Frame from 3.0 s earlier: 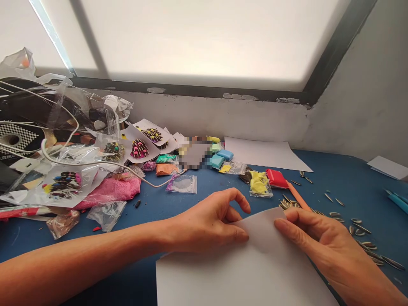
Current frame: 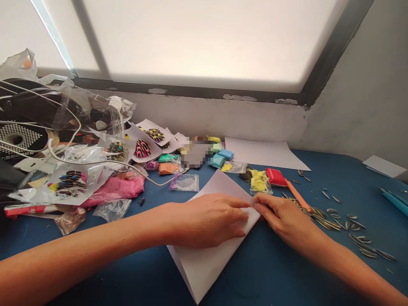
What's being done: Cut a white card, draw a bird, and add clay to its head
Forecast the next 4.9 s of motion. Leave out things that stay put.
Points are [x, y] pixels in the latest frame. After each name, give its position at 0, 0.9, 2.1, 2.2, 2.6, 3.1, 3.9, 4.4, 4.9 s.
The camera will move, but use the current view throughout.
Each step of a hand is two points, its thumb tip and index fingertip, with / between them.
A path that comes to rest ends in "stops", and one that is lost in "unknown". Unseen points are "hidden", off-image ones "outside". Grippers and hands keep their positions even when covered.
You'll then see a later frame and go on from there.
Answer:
folded white paper sheet: [214, 231] [218, 235] [218, 233] [218, 233] [218, 235] [218, 239] [222, 242] [223, 240] [224, 244]
left hand: [245, 232]/[246, 231] [250, 261]/[260, 225] [261, 290]/[267, 237] [260, 290]/[267, 237] [259, 297]/[265, 238] [258, 305]/[265, 243] [248, 245]/[257, 223] [247, 247]/[259, 229] [253, 261]/[264, 233]
right hand: [253, 201]/[257, 216] [254, 205]/[255, 206] [257, 203]/[258, 207] [257, 203]/[257, 206] [261, 202]/[257, 204] [262, 201]/[259, 202] [265, 260]/[251, 234] unknown

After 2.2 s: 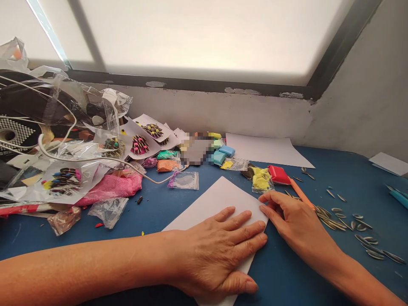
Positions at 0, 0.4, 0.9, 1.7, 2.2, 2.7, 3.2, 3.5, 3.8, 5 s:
folded white paper sheet: [218, 234] [218, 236] [218, 240] [222, 244] [224, 242] [224, 247] [224, 243] [223, 241] [226, 241] [332, 238]
left hand: [263, 298]/[270, 239] [262, 304]/[268, 241] outside/[267, 246] [250, 248]/[259, 223] [249, 250]/[261, 230] [255, 265]/[267, 235] [258, 273]/[262, 221] [256, 273]/[259, 222] [251, 236]/[255, 212] [259, 204]/[265, 184]
right hand: [260, 203]/[259, 206] [263, 202]/[259, 204] [265, 201]/[261, 201] [268, 265]/[253, 236] unknown

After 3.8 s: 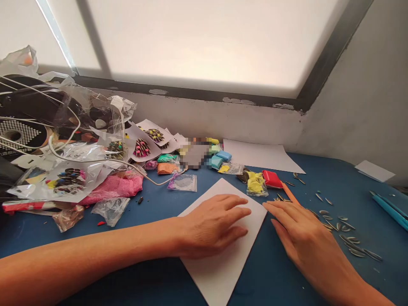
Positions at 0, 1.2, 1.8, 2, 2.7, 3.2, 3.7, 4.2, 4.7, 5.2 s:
folded white paper sheet: [221, 238] [309, 228] [254, 211] [251, 220] [221, 230] [224, 235] [225, 234] [226, 232] [223, 223] [222, 224]
left hand: [245, 232]/[248, 212] [250, 201]/[257, 185] [240, 181]/[241, 190] [239, 186]/[237, 191] [213, 181]/[213, 171] [236, 228]/[243, 207] [243, 258]/[251, 215] [254, 273]/[262, 232] [258, 285]/[264, 230] [257, 287]/[264, 231]

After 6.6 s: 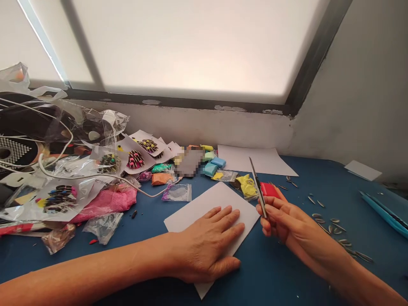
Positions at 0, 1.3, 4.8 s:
folded white paper sheet: [212, 234] [215, 236] [216, 226]
slim metal craft knife: [259, 191] [264, 224] hidden
left hand: [243, 269]/[246, 229] [238, 260]/[242, 224] [244, 258]/[258, 225]
right hand: [262, 204]/[259, 207] [268, 227]/[279, 258] unknown

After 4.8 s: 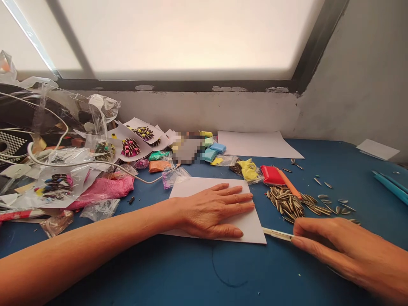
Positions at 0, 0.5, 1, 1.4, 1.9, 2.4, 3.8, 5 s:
folded white paper sheet: [215, 209] [209, 203] [211, 203] [209, 199] [210, 199] [209, 200] [208, 199] [205, 202]
slim metal craft knife: hidden [280, 231] [281, 237] [275, 229] [273, 229] [269, 230] [260, 229] [255, 229]
left hand: [244, 239]/[260, 207] [237, 231]/[253, 204] [236, 227]/[255, 213] [234, 218]/[252, 210] [235, 221]/[251, 219] [234, 222]/[251, 219] [232, 220]/[251, 219] [230, 222]/[248, 219]

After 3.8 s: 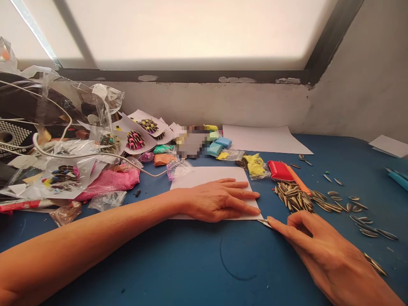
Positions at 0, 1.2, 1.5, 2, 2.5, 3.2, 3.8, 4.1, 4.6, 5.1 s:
folded white paper sheet: [215, 194] [212, 197] [213, 197] [214, 197] [219, 202] hidden hidden hidden [219, 202] [219, 202]
slim metal craft knife: [270, 225] [265, 226] [265, 227] [265, 227] [274, 225] [272, 226] [264, 229] [261, 231] [253, 231] [244, 234]
right hand: [293, 238]/[267, 221] [287, 238]/[263, 221] [283, 236]/[265, 226] [282, 233]/[266, 225] [288, 234]/[275, 226] [287, 239]/[272, 227] [281, 238]/[265, 235] [278, 237]/[264, 233] [268, 238]/[255, 234] [262, 239]/[248, 241]

